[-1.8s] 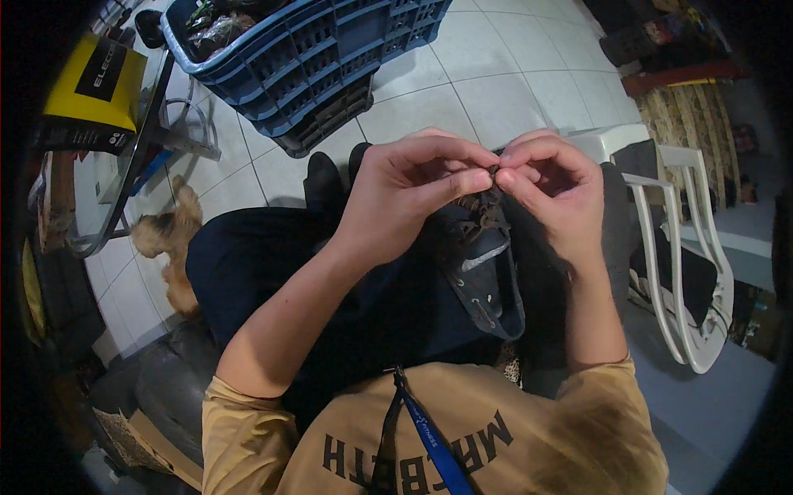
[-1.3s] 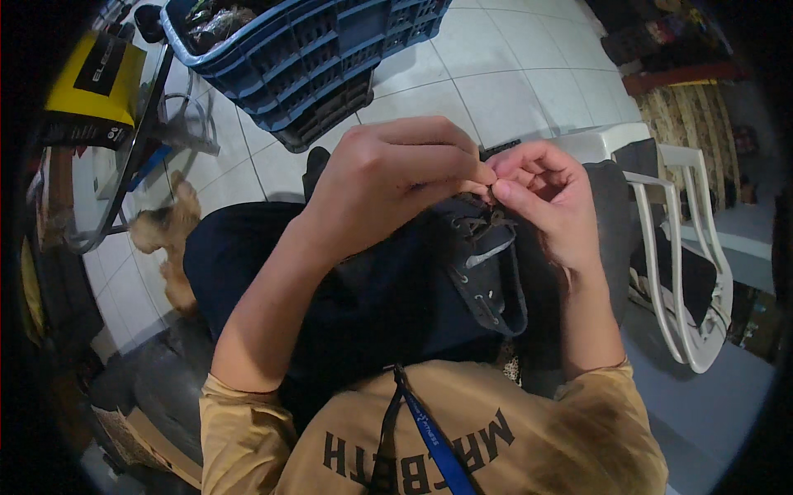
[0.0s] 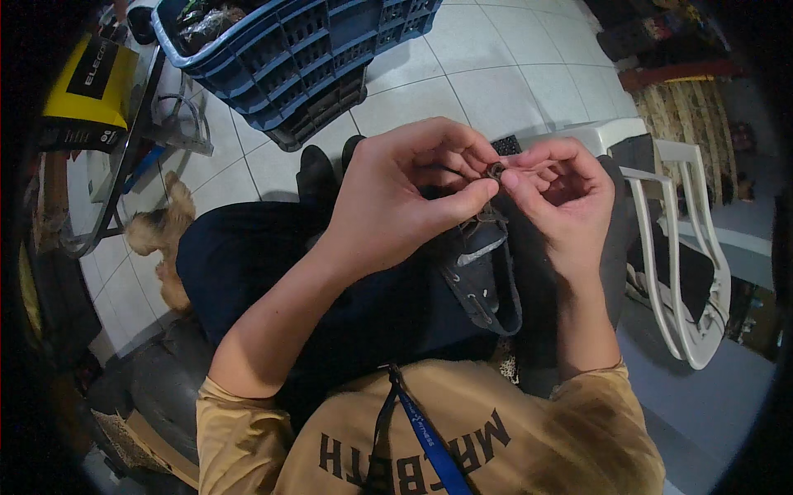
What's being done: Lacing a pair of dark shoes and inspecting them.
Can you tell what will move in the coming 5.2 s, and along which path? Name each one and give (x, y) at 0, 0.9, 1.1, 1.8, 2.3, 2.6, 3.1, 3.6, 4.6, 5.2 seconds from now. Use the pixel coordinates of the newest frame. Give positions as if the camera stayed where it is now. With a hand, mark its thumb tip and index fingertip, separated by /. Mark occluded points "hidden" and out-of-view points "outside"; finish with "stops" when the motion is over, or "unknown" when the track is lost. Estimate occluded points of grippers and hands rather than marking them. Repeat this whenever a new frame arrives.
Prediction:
left hand: (487, 193)/(489, 161) (481, 193)/(484, 173) (478, 182)/(482, 162) (474, 182)/(477, 174) (471, 180)/(482, 141) (462, 197)/(479, 172) (471, 199)/(492, 184) (468, 203)/(484, 190) (504, 194)/(506, 169) (489, 171)/(499, 162)
right hand: (507, 176)/(518, 150) (507, 181)/(524, 162) (505, 175)/(521, 161) (496, 168)/(514, 157) (487, 204)/(492, 177) (489, 206)/(494, 181) (491, 207)/(496, 192) (487, 203)/(493, 196) (519, 194)/(523, 168) (506, 189)/(516, 162)

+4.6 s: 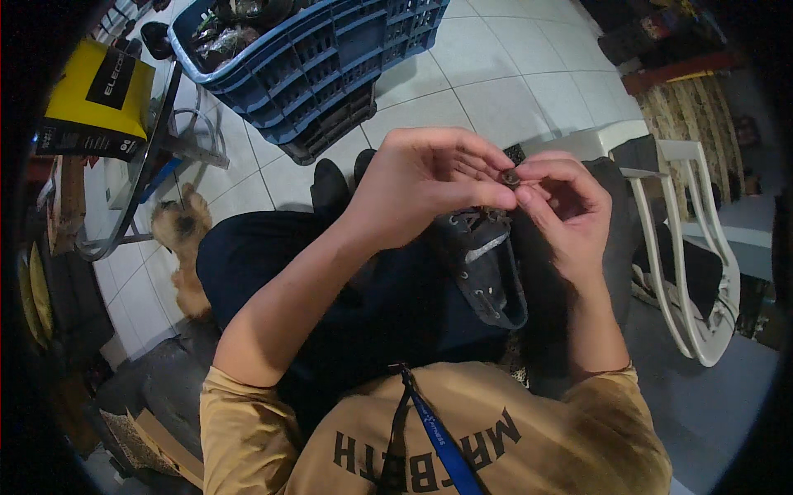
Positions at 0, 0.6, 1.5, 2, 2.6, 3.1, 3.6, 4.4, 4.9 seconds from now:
dark boat shoe with brown laces: (483, 245) (477, 246) (476, 250) (477, 252) (480, 254) (481, 258) (477, 241) (431, 157) (411, 121)
left hand: (502, 195)/(504, 171) (488, 175)/(498, 166) (466, 220)/(473, 194) (471, 226)/(480, 201) (464, 209)/(476, 196) (459, 209)/(472, 196) (444, 205)/(456, 188) (394, 217)/(386, 176) (300, 93)/(299, 101)
right hand: (518, 195)/(520, 170) (506, 191)/(513, 165) (487, 214)/(494, 200) (488, 214)/(492, 198) (490, 214)/(492, 198) (485, 211)/(492, 197) (479, 215)/(489, 185) (453, 208)/(457, 157) (443, 159)/(439, 118)

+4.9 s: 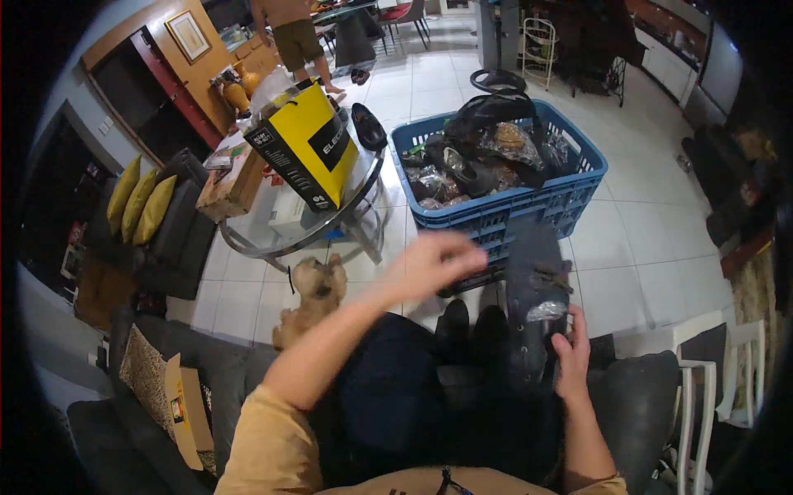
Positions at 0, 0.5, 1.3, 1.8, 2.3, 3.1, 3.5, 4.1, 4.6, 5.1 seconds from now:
dark boat shoe with brown laces: (538, 301) (544, 313) (537, 313) (538, 315) (522, 324) (536, 315) (541, 359) (523, 350) stops
dark boat shoe with brown laces: (461, 168) (464, 172) (462, 162) (462, 162) (462, 162) (461, 170) (581, 214) (571, 338) (577, 333) (583, 340)
black bag with strap: (493, 118) (493, 118) (532, 74) (176, 237) hidden hidden hidden hidden hidden hidden
left hand: (480, 259)/(473, 258) (475, 191)/(458, 184) (474, 64)/(474, 57) (130, 263)/(118, 240) (172, 383)/(169, 377) (467, 159)/(453, 152) (576, 279)/(572, 265) (587, 417)/(587, 405) (593, 408)/(595, 393) (552, 362)/(554, 321)
right hand: (549, 333)/(556, 302) (557, 345)/(569, 311) (548, 346)/(561, 311) (551, 351)/(559, 313) (546, 349)/(542, 318) (558, 348)/(557, 314) (557, 380)/(564, 359) (574, 435)/(622, 385) (607, 380)/(593, 358) (585, 390)/(606, 352)

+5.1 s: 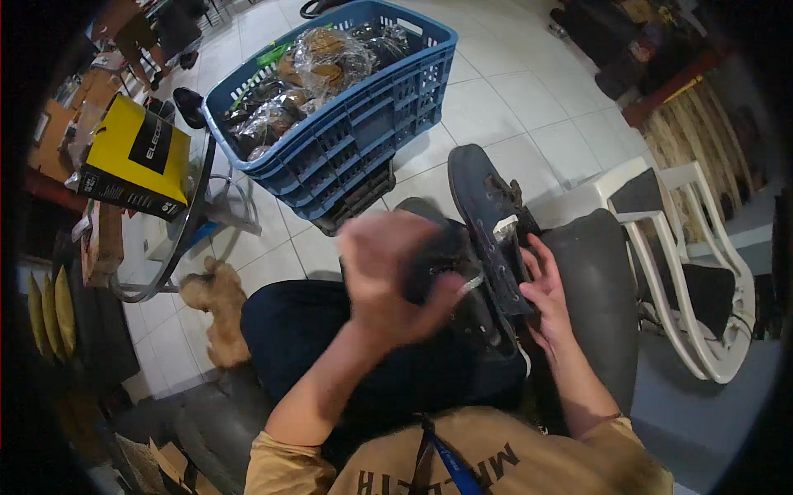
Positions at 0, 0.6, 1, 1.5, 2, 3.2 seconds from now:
dark boat shoe with brown laces: (466, 285) (420, 229) (399, 211) (402, 209) (387, 206) (364, 183)
dark boat shoe with brown laces: (493, 230) (481, 202) (464, 204) (469, 201) (449, 201) (410, 172)
left hand: (458, 275)/(436, 228) (429, 253)/(400, 197) (409, 232)/(374, 195) (390, 222)/(390, 190) (378, 227)/(372, 189) (376, 226)/(390, 204)
right hand: (520, 284)/(528, 233) (509, 275)/(522, 228) (490, 273)/(503, 239) (486, 272)/(507, 230) (475, 272)/(494, 229) (432, 241)/(438, 217)

